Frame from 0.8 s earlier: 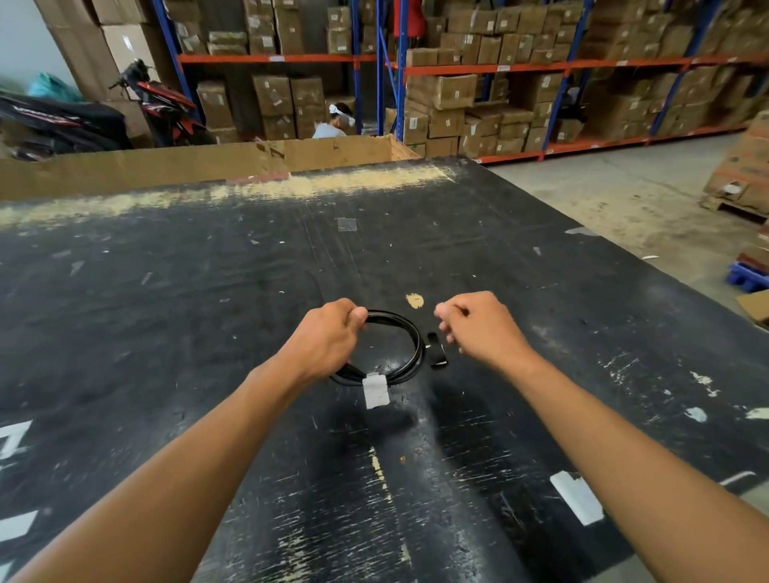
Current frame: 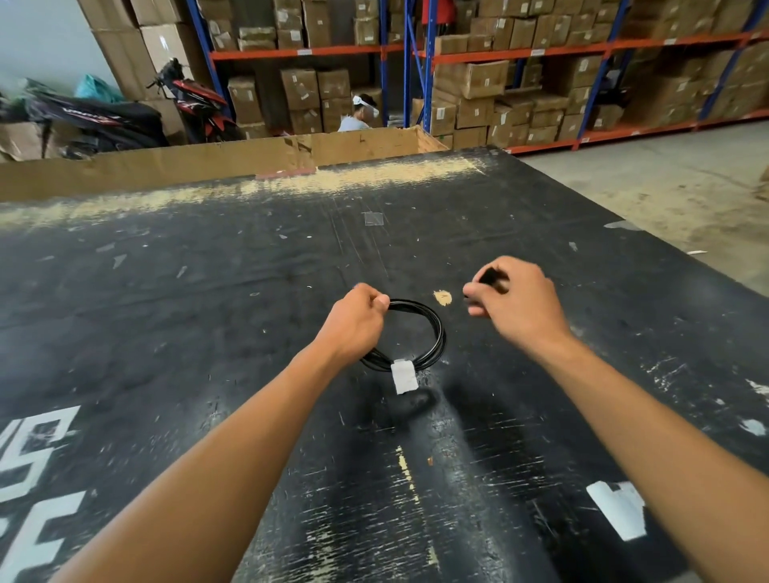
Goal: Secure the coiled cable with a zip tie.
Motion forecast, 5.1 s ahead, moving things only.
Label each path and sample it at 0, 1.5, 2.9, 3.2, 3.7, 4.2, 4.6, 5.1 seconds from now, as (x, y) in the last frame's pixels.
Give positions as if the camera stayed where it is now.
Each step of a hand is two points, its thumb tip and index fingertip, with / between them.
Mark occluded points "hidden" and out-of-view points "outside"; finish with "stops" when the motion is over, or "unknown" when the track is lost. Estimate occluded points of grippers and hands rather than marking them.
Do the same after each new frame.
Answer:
coiled black cable with white tag: (400, 337) (422, 331) (413, 332) (418, 332) (427, 338) (422, 338) (414, 327) (378, 273)
black cable tie strap: (488, 280) (447, 310) (425, 286) (434, 284) (443, 287) (435, 293) (425, 277) (384, 237)
left hand: (382, 293)/(380, 309) (401, 285)/(403, 295) (408, 284)/(418, 300) (413, 289)/(423, 298) (420, 285)/(428, 305) (412, 285)/(424, 301) (402, 273)/(409, 291) (339, 283)/(344, 279)
right hand: (469, 288)/(474, 292) (448, 310)/(441, 310) (433, 292)/(428, 287) (432, 294)/(443, 276) (442, 288)/(432, 289) (435, 280)/(428, 292) (440, 260)/(437, 299) (409, 273)/(414, 274)

